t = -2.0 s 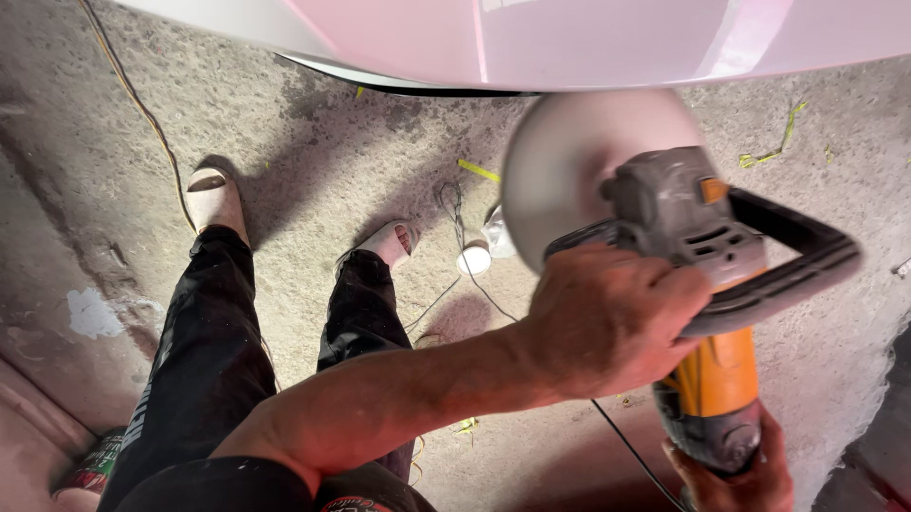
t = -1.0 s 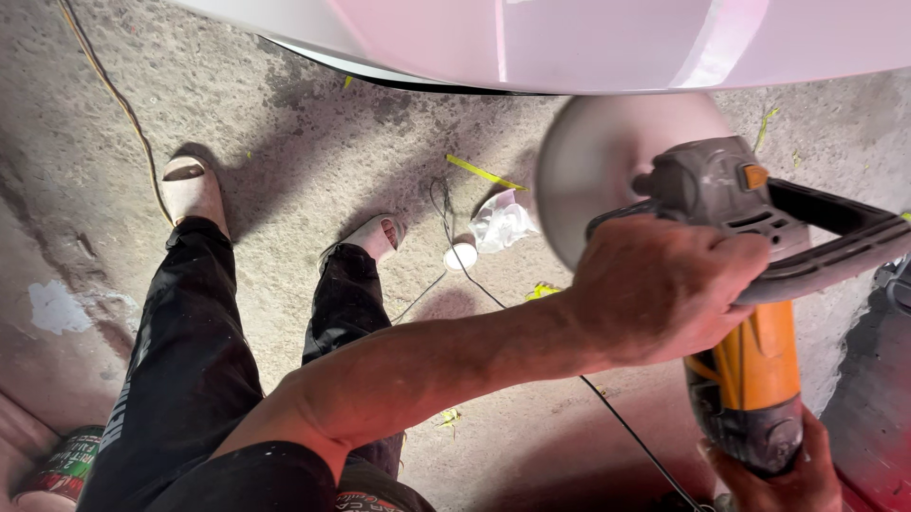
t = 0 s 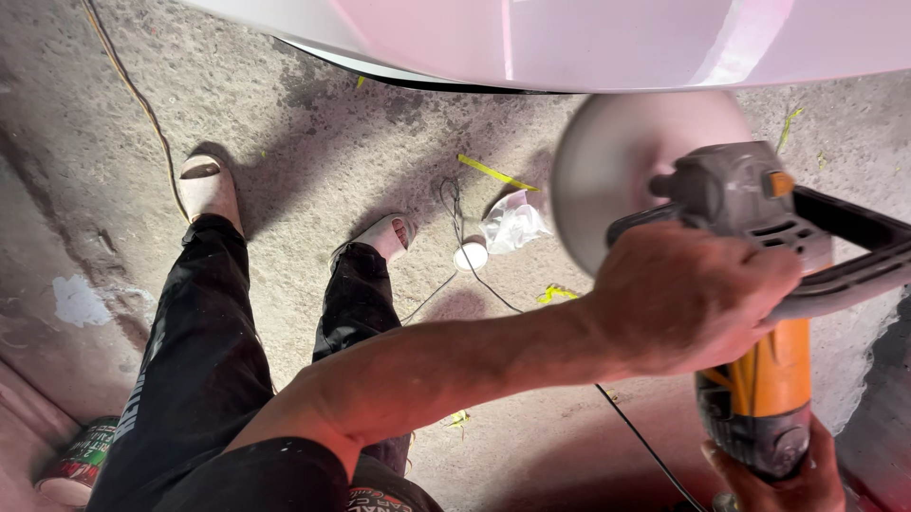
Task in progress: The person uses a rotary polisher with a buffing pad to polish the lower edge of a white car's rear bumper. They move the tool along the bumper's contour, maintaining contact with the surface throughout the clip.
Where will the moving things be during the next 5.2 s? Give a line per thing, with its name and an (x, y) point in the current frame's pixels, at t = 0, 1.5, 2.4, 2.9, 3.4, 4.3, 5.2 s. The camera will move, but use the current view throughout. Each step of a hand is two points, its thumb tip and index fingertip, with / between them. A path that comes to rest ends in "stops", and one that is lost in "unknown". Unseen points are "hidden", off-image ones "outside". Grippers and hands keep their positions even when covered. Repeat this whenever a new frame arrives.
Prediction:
orange and gray rotary polisher with pad: (757, 245) (651, 261) (454, 250) (394, 232) (275, 178) (326, 223) (497, 268)
left hand: (774, 316)/(765, 285) (631, 341)/(613, 307) (382, 306)/(350, 292) (308, 294)/(275, 269) (169, 223)/(103, 227) (237, 260)/(189, 265) (431, 322)/(400, 305)
right hand: (715, 446)/(784, 406) (620, 433)/(699, 397) (473, 414)/(539, 376) (409, 387)/(472, 346) (332, 347)/(389, 296) (369, 376)/(427, 332) (474, 408)/(545, 384)

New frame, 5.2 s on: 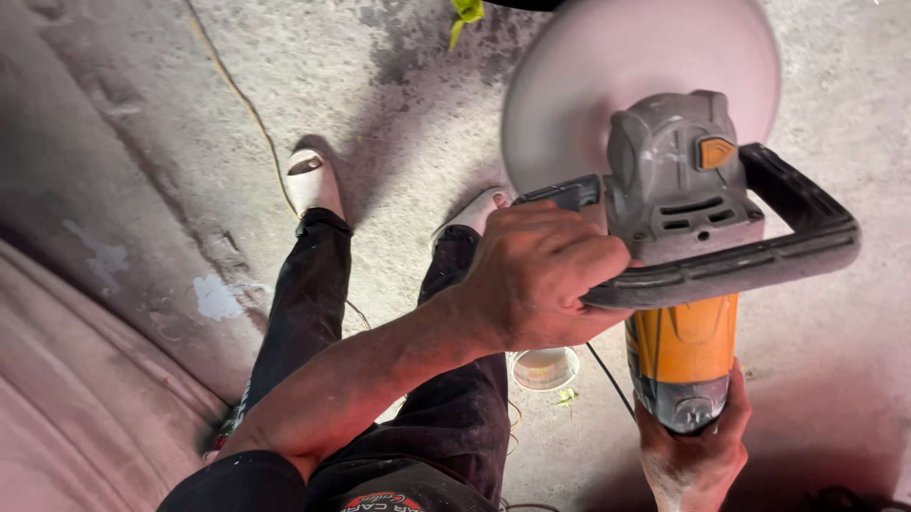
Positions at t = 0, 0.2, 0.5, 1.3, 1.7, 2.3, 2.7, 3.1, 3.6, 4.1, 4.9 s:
orange and gray rotary polisher with pad: (686, 222) (657, 211) (552, 199) (364, 144) (301, 100) (194, 13) outside outside outside outside (223, 101)
left hand: (638, 294)/(603, 274) (602, 283)/(567, 262) (486, 265)/(446, 249) (255, 186)/(191, 170) (181, 147)/(113, 125) outside outside outside outside outside (50, 103)/outside
right hand: (639, 392)/(738, 362) (616, 381)/(707, 348) (543, 373)/(622, 329) (385, 331)/(457, 293) (350, 309)/(417, 263) (245, 264)/(325, 228) (194, 186)/(271, 130) (156, 106)/(221, 27) (102, 38)/outside (161, 161)/(228, 99) (289, 313)/(357, 269)

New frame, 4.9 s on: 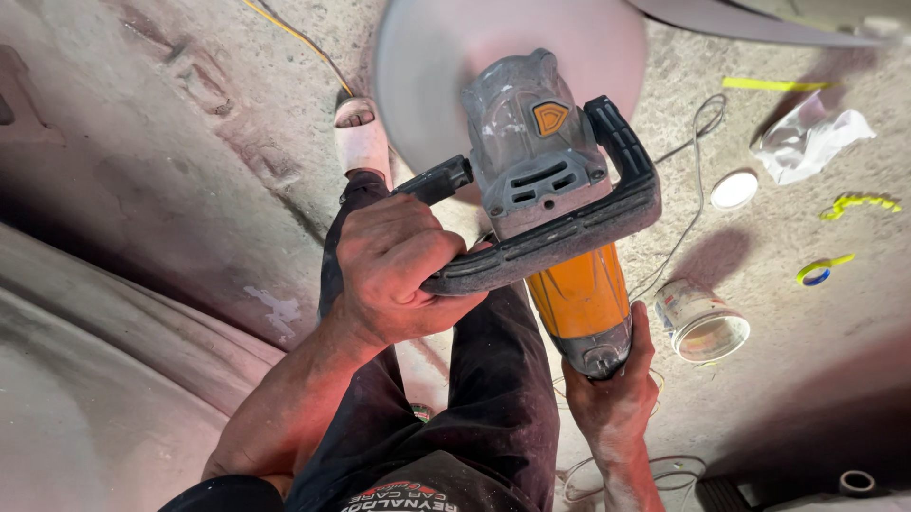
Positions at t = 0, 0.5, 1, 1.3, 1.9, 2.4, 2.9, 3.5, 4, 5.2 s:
orange and gray rotary polisher with pad: (538, 188) (588, 230) (682, 243) (708, 244) (614, 226) (703, 221) (749, 224) (684, 215) (780, 223) outside
left hand: (490, 248)/(448, 257) (571, 291)/(533, 300) (663, 303)/(623, 308) (674, 325)/(651, 307) (597, 291)/(586, 296) (708, 290)/(704, 288) (739, 289)/(742, 288) (679, 288)/(677, 291) (798, 299)/(800, 311) outside
right hand: (568, 354)/(647, 308) (595, 373)/(675, 340) (631, 376)/(715, 353) (632, 370)/(715, 349) (594, 361)/(666, 329) (648, 357)/(723, 329) (681, 354)/(759, 328) (656, 352)/(730, 313) (761, 347)/(845, 303) outside

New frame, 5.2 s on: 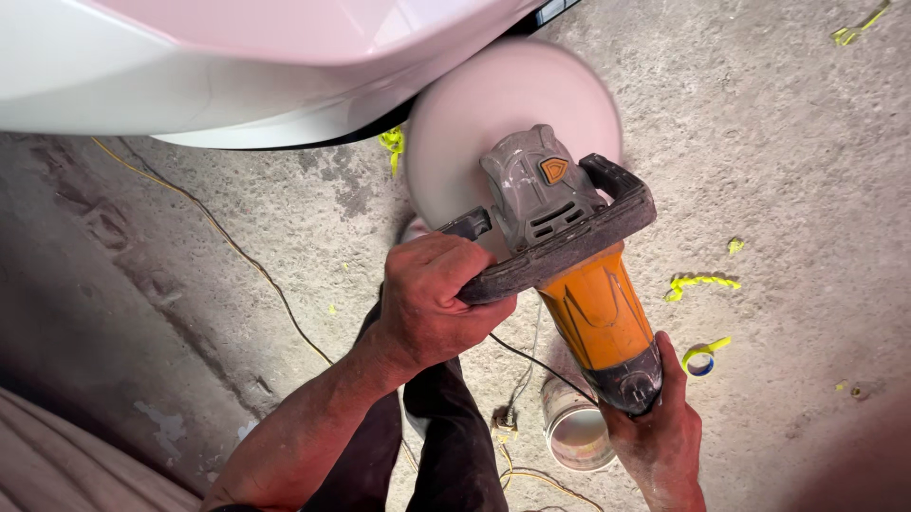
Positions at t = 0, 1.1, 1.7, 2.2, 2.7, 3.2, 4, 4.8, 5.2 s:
orange and gray rotary polisher with pad: (552, 228) (620, 208) (718, 172) (834, 102) (908, 51) (656, 199) (809, 118) (741, 134) outside
left hand: (505, 282)/(483, 276) (602, 248)/(587, 224) (735, 192)/(714, 150) (896, 91)/(870, 42) outside (686, 229)/(652, 197) (874, 120)/(833, 69) (799, 151)/(762, 101) outside
right hand: (602, 397)/(669, 337) (680, 429)/(752, 353) (758, 412)/(841, 335) (821, 373)/outside (844, 335)/outside (705, 420)/(767, 339) (809, 389)/outside (829, 398)/(904, 307) outside

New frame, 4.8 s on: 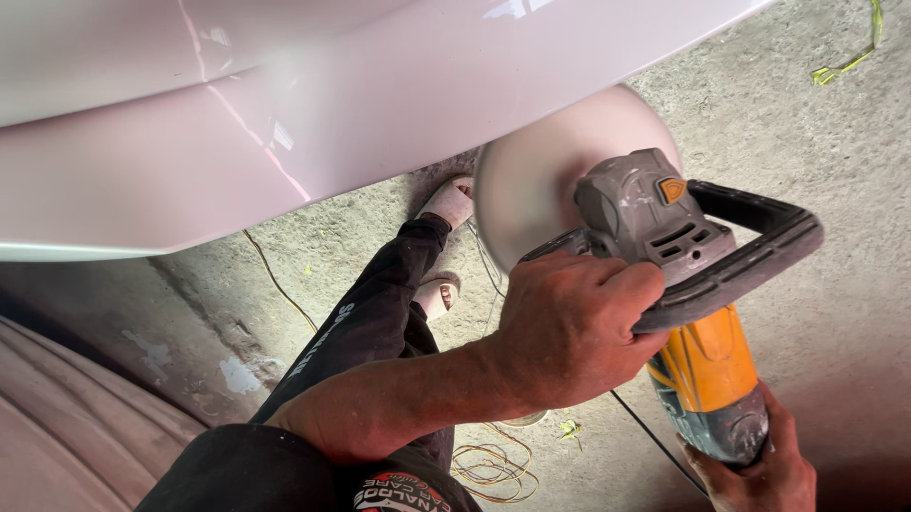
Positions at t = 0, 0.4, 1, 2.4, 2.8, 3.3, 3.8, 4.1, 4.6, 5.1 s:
orange and gray rotary polisher with pad: (666, 247) (809, 221) (607, 263) (741, 238) (631, 260) (581, 270) (733, 233) (795, 215) (744, 229) (514, 277)
left hand: (664, 335)/(644, 300) (832, 296)/(829, 243) (593, 360)/(573, 333) (736, 333)/(710, 297) (608, 355)/(578, 333) (553, 361)/(528, 348) (719, 328)/(702, 291) (803, 302)/(788, 264) (740, 316)/(722, 278) (476, 362)/(438, 369)
right hand: (687, 443)/(760, 385) (762, 427)/(860, 390) (655, 446)/(715, 379) (739, 447)/(832, 400) (674, 445)/(743, 384) (651, 449)/(712, 380) (721, 445)/(807, 392) (755, 437)/(855, 389) (703, 422)/(794, 382) (568, 427)/(626, 376)

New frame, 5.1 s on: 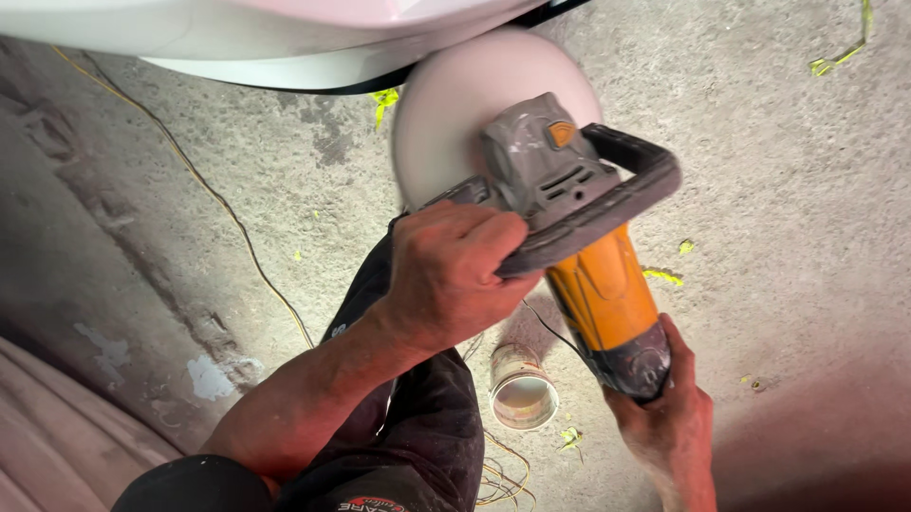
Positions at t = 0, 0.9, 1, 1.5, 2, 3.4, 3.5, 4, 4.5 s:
orange and gray rotary polisher with pad: (564, 191) (415, 273) (388, 276) (358, 319) (401, 321) (344, 281) (352, 269) (436, 224) (423, 212)
left hand: (541, 255)/(504, 253) (404, 320)/(370, 315) (380, 319)/(343, 316) (352, 357)/(329, 357) (372, 374)/(344, 381) (233, 356)/(206, 330) (258, 357)/(226, 345) (356, 307)/(328, 296) (343, 291)/(308, 284)
right hand: (607, 380)/(670, 319) (455, 436)/(494, 351) (435, 423)/(469, 338) (421, 446)/(438, 363) (447, 457)/(479, 382) (444, 420)/(487, 358) (447, 408)/(489, 349) (516, 380)/(566, 318) (488, 366)/(540, 304)

